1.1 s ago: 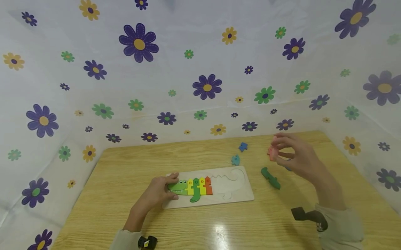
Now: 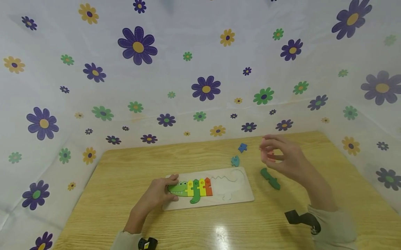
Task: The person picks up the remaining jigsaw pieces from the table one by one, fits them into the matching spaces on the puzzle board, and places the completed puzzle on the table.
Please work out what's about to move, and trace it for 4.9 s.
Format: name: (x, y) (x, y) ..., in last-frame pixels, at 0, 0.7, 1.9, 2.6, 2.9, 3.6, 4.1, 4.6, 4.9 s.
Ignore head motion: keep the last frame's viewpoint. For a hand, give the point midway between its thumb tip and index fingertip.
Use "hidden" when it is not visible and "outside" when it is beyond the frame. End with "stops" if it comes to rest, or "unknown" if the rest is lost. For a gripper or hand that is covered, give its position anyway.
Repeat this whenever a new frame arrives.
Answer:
light pink puzzle piece: (263, 153) (260, 154) (246, 161) (241, 165) (238, 168) (234, 171) (232, 169) (229, 170) (227, 172)
right hand: (261, 154) (259, 154) (245, 161) (240, 165) (237, 169) (232, 172) (230, 169) (228, 170) (226, 173)

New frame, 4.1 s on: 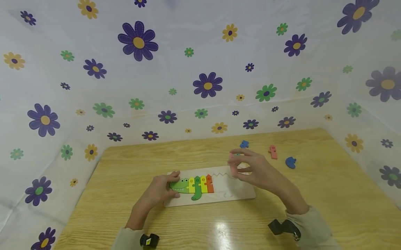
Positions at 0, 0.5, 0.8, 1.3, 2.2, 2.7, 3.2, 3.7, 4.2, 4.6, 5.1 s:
light pink puzzle piece: (233, 167) (230, 169) (229, 171) (227, 172) (224, 174) (223, 175) (220, 177) (219, 177) (218, 179) (216, 181) (216, 182)
right hand: (232, 167) (229, 169) (228, 172) (226, 172) (222, 175) (221, 177) (218, 178) (217, 178) (216, 181) (215, 182) (214, 183)

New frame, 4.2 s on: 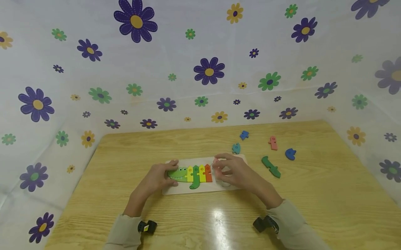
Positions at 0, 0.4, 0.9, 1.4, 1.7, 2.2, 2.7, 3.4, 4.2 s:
right hand: (216, 171) (214, 172) (213, 174) (213, 174) (213, 176) (212, 176) (212, 175) (215, 170) (222, 161)

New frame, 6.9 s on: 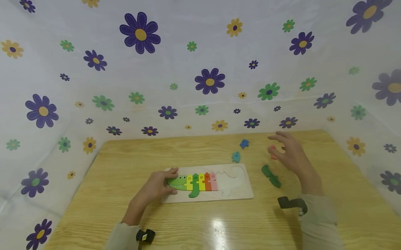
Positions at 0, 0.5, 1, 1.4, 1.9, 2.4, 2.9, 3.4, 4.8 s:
right hand: (267, 143) (271, 144) (270, 149) (269, 150) (270, 153) (272, 154) (273, 156) (274, 154) (275, 149)

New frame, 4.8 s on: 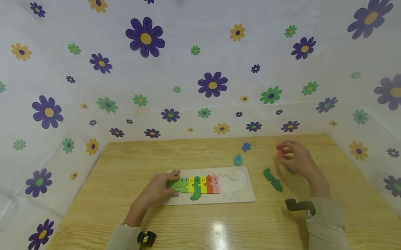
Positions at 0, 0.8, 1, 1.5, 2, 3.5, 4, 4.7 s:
coral pink puzzle piece: (280, 153) (281, 153) (280, 153) (278, 155) (273, 154) (271, 153) (268, 155) (262, 157)
right hand: (277, 152) (278, 153) (277, 153) (274, 155) (271, 154) (268, 155) (265, 157) (259, 159)

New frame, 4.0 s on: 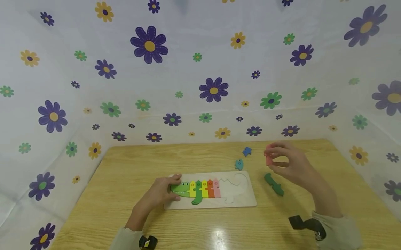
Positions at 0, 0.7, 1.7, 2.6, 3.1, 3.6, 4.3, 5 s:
coral pink puzzle piece: (269, 158) (263, 161) (255, 166) (250, 169) (246, 171) (243, 174) (240, 177) (238, 179)
right hand: (265, 160) (260, 162) (252, 167) (249, 170) (244, 173) (241, 175) (238, 178) (236, 180)

